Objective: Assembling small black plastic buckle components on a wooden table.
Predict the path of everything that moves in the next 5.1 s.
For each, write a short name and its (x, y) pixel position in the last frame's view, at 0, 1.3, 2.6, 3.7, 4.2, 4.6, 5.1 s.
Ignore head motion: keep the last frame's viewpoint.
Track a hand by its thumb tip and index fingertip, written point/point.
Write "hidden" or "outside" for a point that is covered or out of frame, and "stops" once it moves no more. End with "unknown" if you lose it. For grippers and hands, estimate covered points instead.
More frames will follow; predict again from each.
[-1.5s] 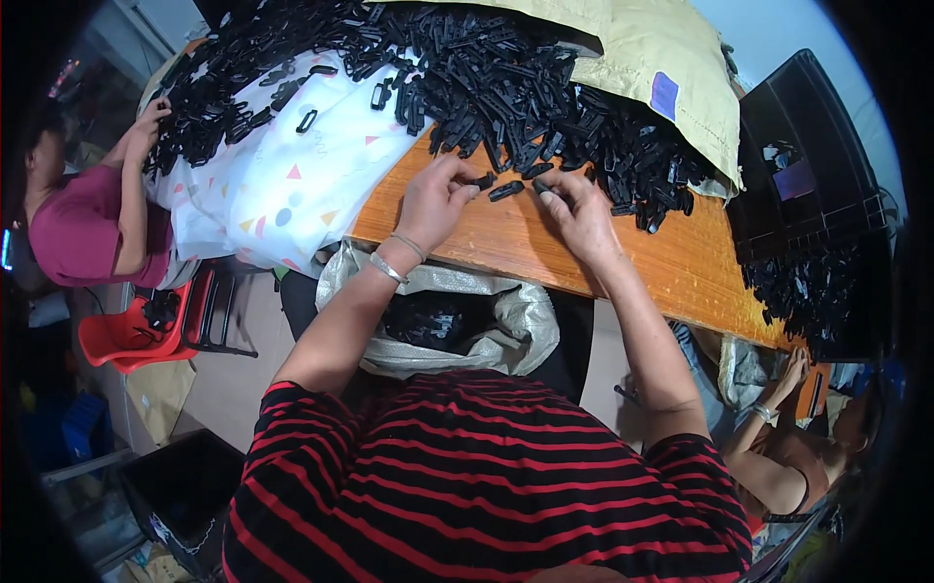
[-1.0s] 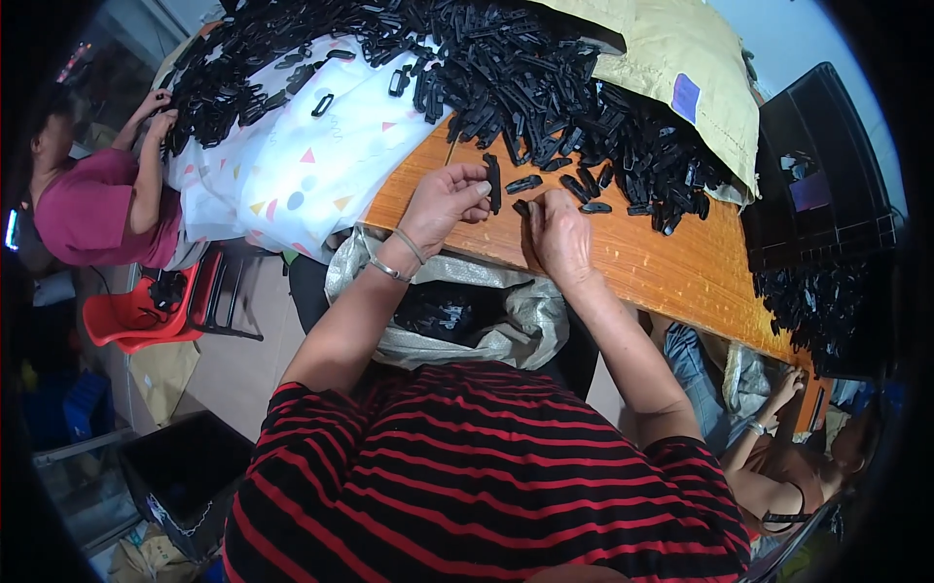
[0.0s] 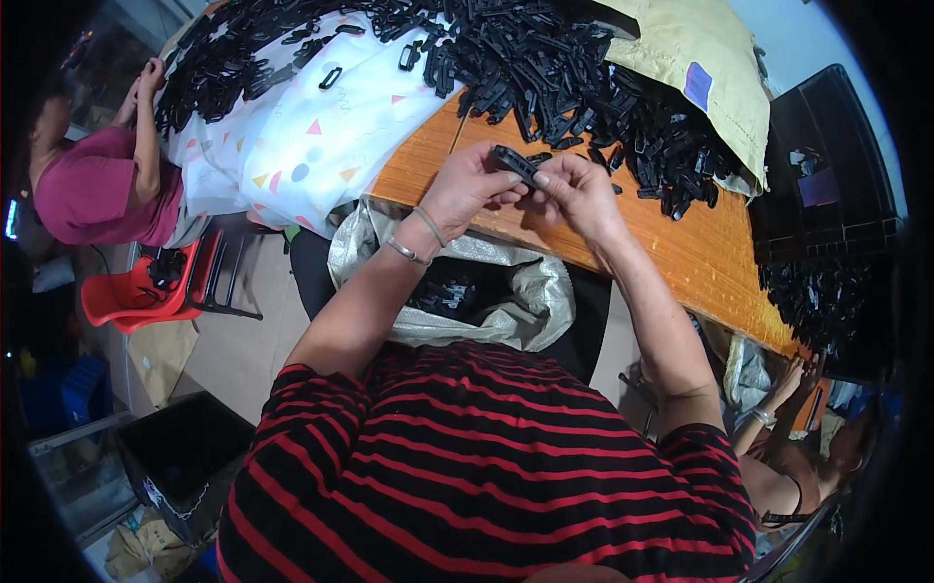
black plastic buckle frame: (515, 163) (516, 185) (518, 198) (516, 177) (511, 182) (518, 196) hidden
black plastic buckle insert: (528, 173) (519, 185) (521, 198) (517, 177) (512, 182) (519, 196) hidden
left hand: (512, 171)/(515, 162) (500, 172)/(489, 170) (498, 167)/(495, 162) (501, 167)/(500, 163) (499, 170)/(490, 170) (501, 185)/(489, 181) (519, 127)/(526, 126)
right hand: (537, 172)/(533, 177) (525, 179)/(537, 188) (536, 195)/(547, 205) (528, 173)/(536, 181) (523, 178)/(536, 188) (527, 189)/(540, 199) (523, 169)/(536, 161)

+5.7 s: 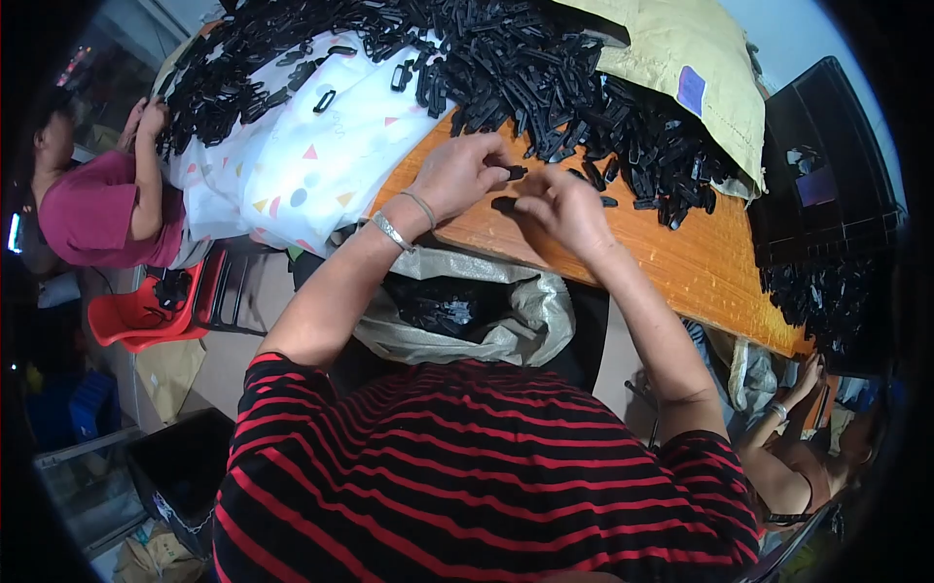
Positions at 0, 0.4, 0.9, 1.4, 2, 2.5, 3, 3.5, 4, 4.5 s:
black plastic buckle insert: (506, 206) (519, 202) (514, 204) (521, 184) (516, 179) hidden hidden hidden hidden hidden
black plastic buckle frame: (512, 173) (515, 203) (512, 206) (520, 184) (515, 180) hidden hidden hidden hidden hidden
black plastic buckle frame: hidden hidden hidden hidden hidden hidden (519, 165) (525, 168) (538, 191) (531, 194)
black plastic buckle insert: hidden hidden hidden hidden hidden (574, 177) (523, 192) (530, 174) (540, 192) (534, 195)
left hand: (504, 171)/(498, 162) (506, 197)/(498, 195) (505, 200)/(491, 200) (509, 177)/(503, 174) (503, 174)/(488, 171) (528, 168)/(517, 155) (501, 167)/(488, 174) (520, 166)/(508, 168) (534, 175)/(534, 167) (525, 177)/(512, 175)
right hand: (521, 202)/(531, 177) (532, 192)/(537, 202) (525, 199)/(534, 208) (535, 180)/(539, 190) (525, 174)/(539, 188) (573, 186)/(590, 182) (522, 205)/(537, 188) (539, 152)/(528, 154) (547, 189)/(532, 199) (541, 191)/(546, 201)

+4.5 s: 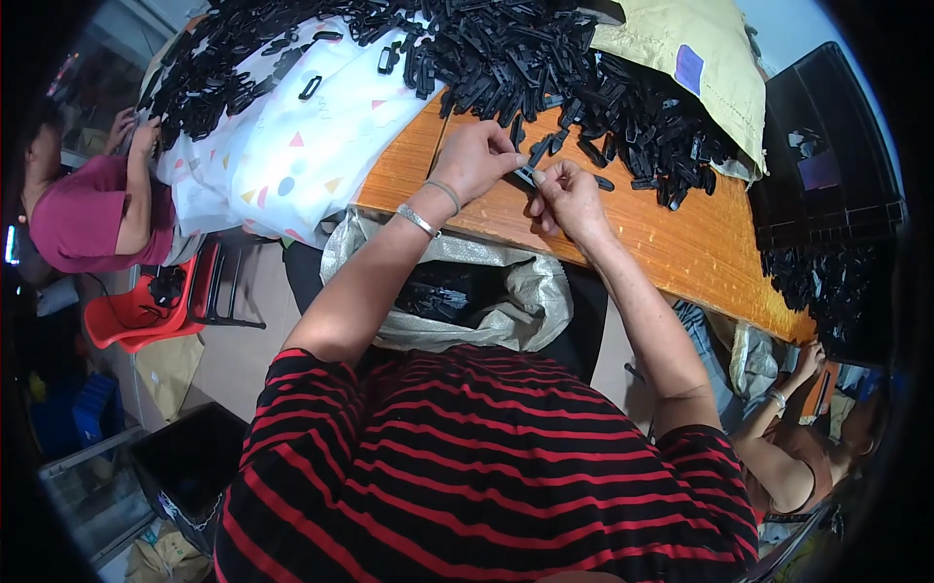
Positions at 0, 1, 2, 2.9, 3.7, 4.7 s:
black plastic buckle frame: hidden (540, 150) (539, 183) hidden hidden hidden
black plastic buckle insert: hidden (589, 179) (542, 184) hidden hidden hidden
black plastic buckle frame: hidden hidden hidden (513, 132) (535, 169) (559, 153)
black plastic buckle insert: hidden hidden hidden (562, 148) (539, 170) (535, 186)
left hand: (519, 158)/(506, 156) (537, 170)/(522, 162) (529, 172)/(520, 169) (519, 143)/(501, 133) (527, 163)/(520, 154) (523, 186)/(518, 173)
right hand: (536, 172)/(541, 182) (598, 186)/(604, 177) (551, 173)/(558, 183) (571, 150)/(571, 139) (548, 162)/(551, 169) (577, 157)/(580, 170)

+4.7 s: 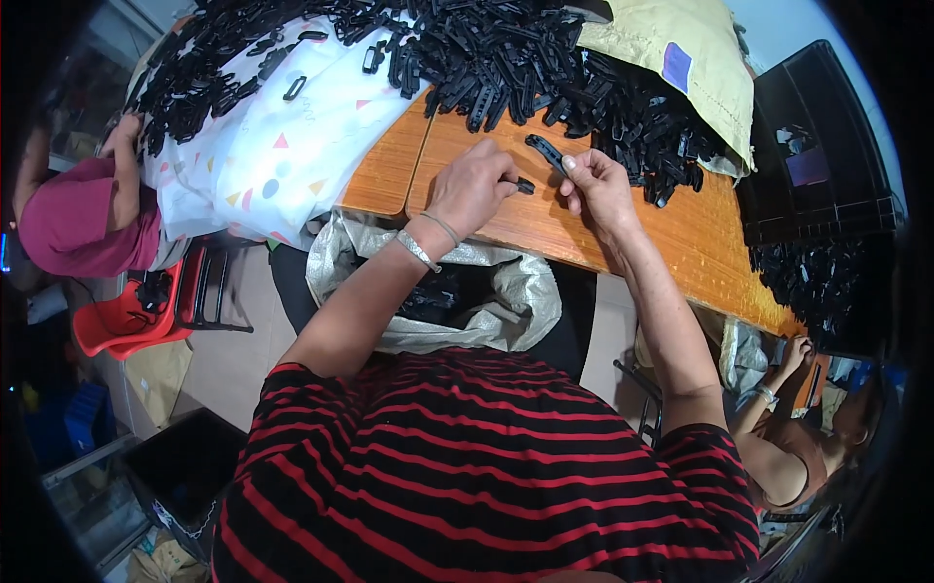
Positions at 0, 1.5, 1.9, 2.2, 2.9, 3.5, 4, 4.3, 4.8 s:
black plastic buckle frame: (547, 152) (519, 178) (502, 197) (463, 280) hidden hidden hidden hidden hidden
black plastic buckle insert: (522, 185) (520, 178) (505, 197) (465, 280) hidden hidden hidden hidden hidden
black plastic buckle insert: hidden (598, 173) (598, 173) (598, 173) (550, 163) (504, 178) (514, 169) (514, 173) (509, 184)
black plastic buckle frame: hidden hidden hidden hidden hidden (490, 143) (510, 168) (510, 174) (504, 183)
left hand: (510, 186)/(506, 173) (500, 171)/(489, 165) (496, 208)/(491, 188) (446, 287)/(441, 270) (486, 120)/(483, 103) (476, 140)/(476, 133) (501, 158)/(492, 156) (501, 169)/(488, 167) (490, 177)/(471, 174)
right hand: (565, 156)/(568, 169) (525, 171)/(543, 181) (520, 206)/(529, 195) (492, 274)/(496, 259) (559, 173)/(561, 163) (521, 175)/(525, 166) (522, 161)/(528, 166) (519, 162)/(527, 167) (511, 180)/(531, 194)

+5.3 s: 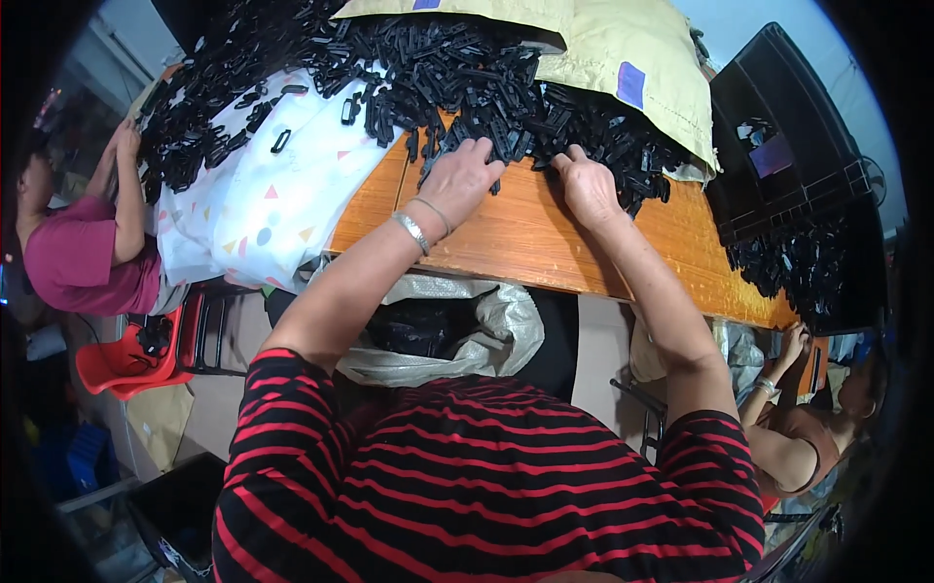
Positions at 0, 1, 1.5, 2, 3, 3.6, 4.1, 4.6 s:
black plastic buckle frame: (495, 182) (509, 211) (504, 217) hidden hidden hidden hidden hidden
black plastic buckle frame: hidden hidden hidden hidden (421, 166) (501, 206) (495, 223) (484, 249)
black plastic buckle insert: hidden hidden hidden hidden (514, 201) (505, 207) (498, 223) (486, 249)
left hand: (485, 175)/(493, 169) (501, 206)/(494, 201) (494, 210)/(481, 208) (446, 242)/(439, 234) (433, 182)/(421, 168) (487, 194)/(483, 187) (482, 214)/(476, 211) (468, 231)/(458, 232)
right hand: (566, 173)/(562, 164) (521, 199)/(524, 205) (512, 208)/(523, 216) (578, 216)/(585, 213) (519, 207)/(520, 196) (514, 202)/(513, 205) (507, 218)/(516, 225) (497, 243)/(508, 249)

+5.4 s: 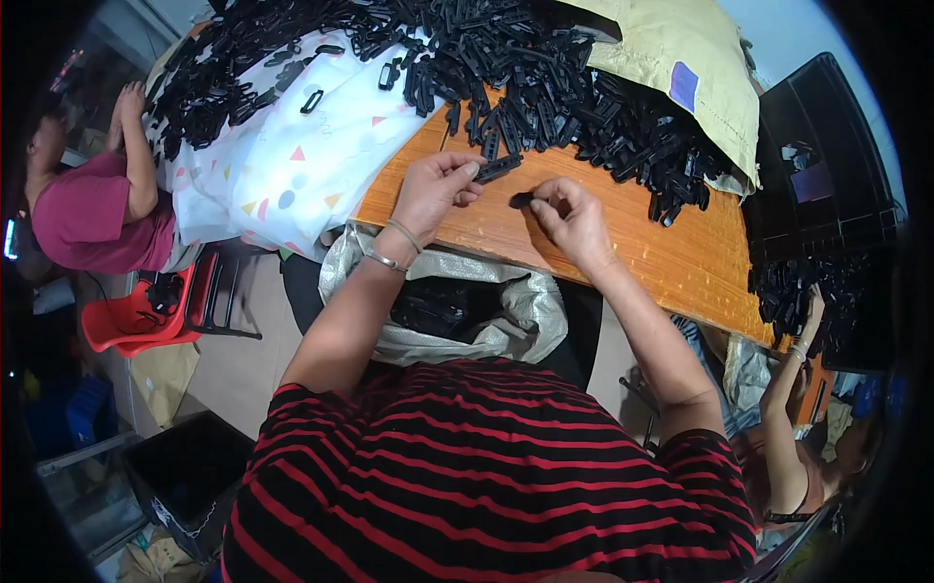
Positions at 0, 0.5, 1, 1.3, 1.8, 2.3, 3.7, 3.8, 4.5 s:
black plastic buckle frame: (496, 169) (528, 201) (524, 209) (522, 210) hidden hidden hidden hidden hidden
black plastic buckle frame: (490, 144) (490, 144) (490, 144) (490, 144) (491, 164) (511, 185) (523, 191) (521, 197) (521, 208)
black plastic buckle insert: hidden hidden hidden hidden (627, 174) (565, 182) (527, 192) (526, 197) (524, 208)
left hand: (476, 164)/(480, 165) (507, 187)/(510, 190) (512, 202)/(501, 198) (507, 207)/(492, 202) (479, 161)/(496, 149) (501, 188)/(497, 174) (524, 173)/(514, 176) (517, 177)/(507, 182) (513, 194)/(496, 192)
right hand: (538, 204)/(541, 193) (548, 191)/(550, 198) (536, 201)/(546, 208) (532, 208)/(548, 214) (633, 181)/(630, 165) (574, 192)/(583, 180) (539, 191)/(528, 183) (538, 193)/(531, 191) (531, 202)/(542, 209)

